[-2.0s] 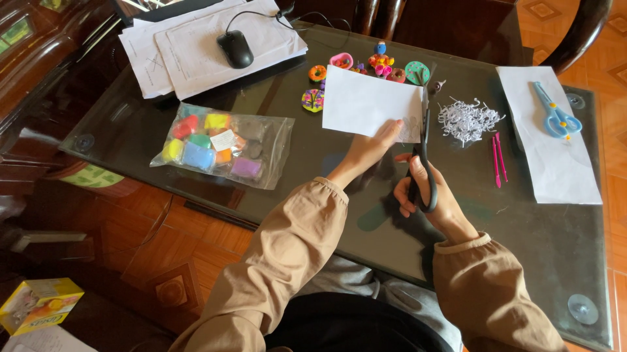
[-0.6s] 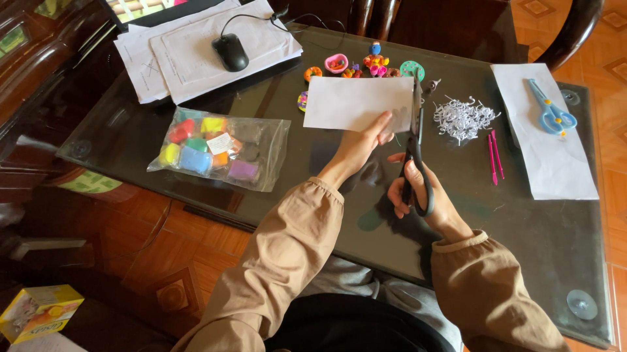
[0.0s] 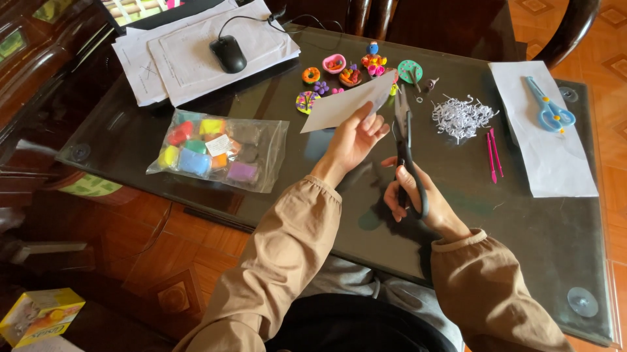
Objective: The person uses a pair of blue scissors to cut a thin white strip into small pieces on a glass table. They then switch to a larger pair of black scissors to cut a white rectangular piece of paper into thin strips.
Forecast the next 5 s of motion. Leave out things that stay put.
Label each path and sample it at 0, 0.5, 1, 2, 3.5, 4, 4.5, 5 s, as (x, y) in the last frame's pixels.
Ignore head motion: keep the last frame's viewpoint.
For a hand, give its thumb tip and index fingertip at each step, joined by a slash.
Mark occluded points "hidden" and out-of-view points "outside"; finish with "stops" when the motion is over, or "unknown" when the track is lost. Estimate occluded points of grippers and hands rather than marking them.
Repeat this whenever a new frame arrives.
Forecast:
white rectangular piece of paper: (350, 105) (364, 108) (370, 111) (369, 111) (343, 95) stops
large black scissors: (405, 152) (418, 150) (421, 150) (419, 154) (401, 156) stops
left hand: (369, 104)/(366, 121) (401, 120)/(391, 146) (401, 129)/(387, 155) (399, 129)/(387, 153) (378, 118)/(375, 112) (378, 119)/(376, 114) (377, 119)/(375, 114) (379, 115)/(378, 112)
right hand: (402, 165)/(385, 163) (408, 159)/(393, 157) (411, 158)/(396, 156) (409, 158)/(394, 160) (399, 170)/(380, 165) stops

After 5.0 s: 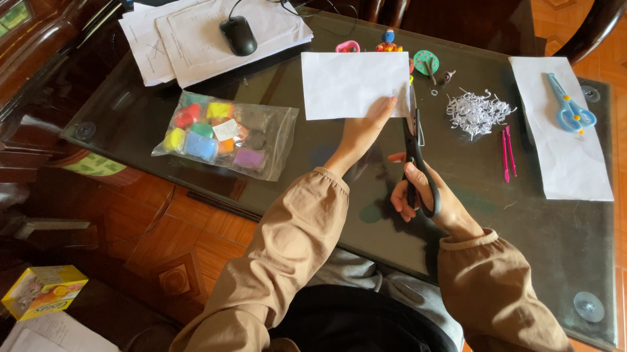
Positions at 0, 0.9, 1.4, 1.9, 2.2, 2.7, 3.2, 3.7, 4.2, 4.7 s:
white rectangular piece of paper: (356, 85) (360, 89) (363, 90) (370, 94) (370, 94) (376, 98) (378, 99) (378, 100) (358, 89) (353, 83)
large black scissors: (413, 150) (417, 149) (418, 148) (424, 147) (423, 147) (426, 147) (429, 146) (429, 147) (421, 147) (412, 153)
left hand: (393, 107)/(391, 104) (396, 109)/(395, 116) (401, 109)/(399, 118) (406, 114)/(402, 127) (408, 115)/(402, 131) (412, 120)/(400, 141) (413, 124)/(398, 144) (414, 125)/(397, 146) (395, 104)/(379, 129) (394, 104)/(382, 118)
right hand: (410, 163)/(391, 158) (410, 160)/(394, 157) (410, 159)/(395, 156) (414, 157)/(399, 152) (414, 156)/(399, 153) (417, 155)/(400, 153) (419, 154)/(401, 152) (418, 153)/(404, 153) (422, 155)/(397, 156) (408, 167)/(389, 161)

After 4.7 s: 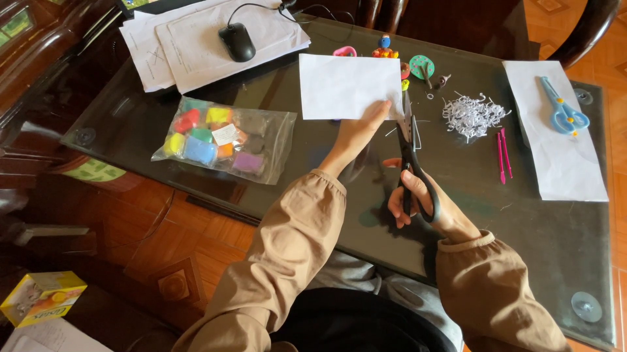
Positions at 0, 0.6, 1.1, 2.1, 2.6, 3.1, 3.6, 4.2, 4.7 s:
left hand: (391, 107)/(380, 121) (394, 106)/(388, 101) (393, 108)/(390, 104) (390, 113)/(383, 105) (391, 112)/(384, 105) (390, 113)/(386, 108) (390, 108)/(385, 106) (387, 102)/(386, 118) (389, 104)/(380, 127)

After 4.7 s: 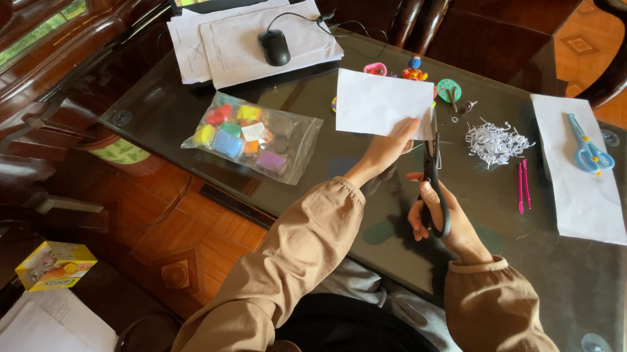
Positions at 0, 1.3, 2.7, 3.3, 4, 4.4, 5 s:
white rectangular piece of paper: (384, 104) (399, 113) (385, 107) (376, 103) stops
left hand: (420, 121)/(408, 142) (430, 135)/(425, 154) (422, 124)/(412, 143) (417, 120)/(411, 149) stops

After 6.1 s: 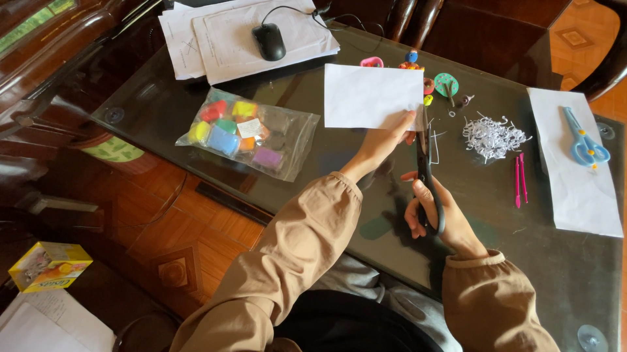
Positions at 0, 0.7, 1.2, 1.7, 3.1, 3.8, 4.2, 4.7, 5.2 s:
white rectangular piece of paper: (374, 97) (384, 101) (384, 101) (390, 105) (400, 113) (375, 102) stops
large black scissors: (424, 165) (432, 164) (432, 164) (437, 162) (448, 163) (433, 166) stops
left hand: (416, 113)/(410, 141) (423, 118)/(408, 144) (423, 120)/(412, 143) (428, 126)/(414, 146) (436, 137)/(426, 157) (423, 120)/(407, 146) stops
right hand: (417, 180)/(403, 178) (423, 176)/(407, 174) (422, 176)/(408, 175) (425, 174)/(411, 171) (438, 169)/(421, 171) (431, 177)/(410, 173) stops

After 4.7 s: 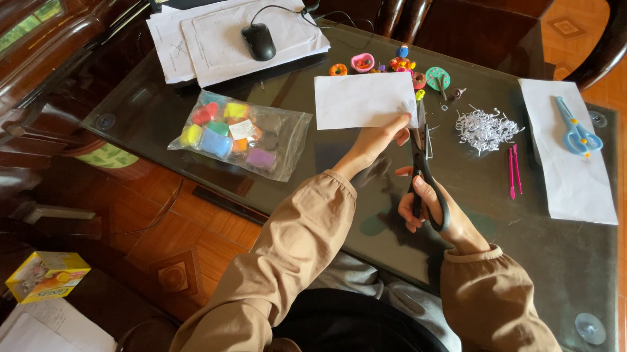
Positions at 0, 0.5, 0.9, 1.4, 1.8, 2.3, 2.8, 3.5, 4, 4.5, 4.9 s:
white rectangular piece of paper: (365, 101) (366, 101) (367, 101) (367, 101) (369, 97) (380, 101) (389, 107) (395, 110) (384, 108) (365, 98) (366, 99)
large black scissors: (420, 162) (421, 162) (420, 161) (420, 161) (421, 160) (429, 159) (436, 156) (440, 157) (440, 155) (421, 163) (421, 163)
left hand: (414, 115)/(402, 144) (415, 117)/(401, 146) (415, 118)/(407, 146) (415, 116)/(407, 146) (411, 110)/(398, 136) (422, 122)/(410, 140) (430, 129)/(416, 148) (433, 136)/(416, 157) (425, 132)/(410, 151) (416, 118)/(403, 140) (416, 118)/(407, 141)
right hand: (418, 175)/(399, 172) (420, 175)/(401, 171) (420, 175)/(401, 171) (415, 174)/(400, 172) (415, 175)/(401, 173) (421, 169)/(405, 169) (426, 167)/(408, 166) (431, 165)/(412, 167) (434, 166)/(415, 168) (421, 176)/(400, 174) (421, 176)/(402, 174)

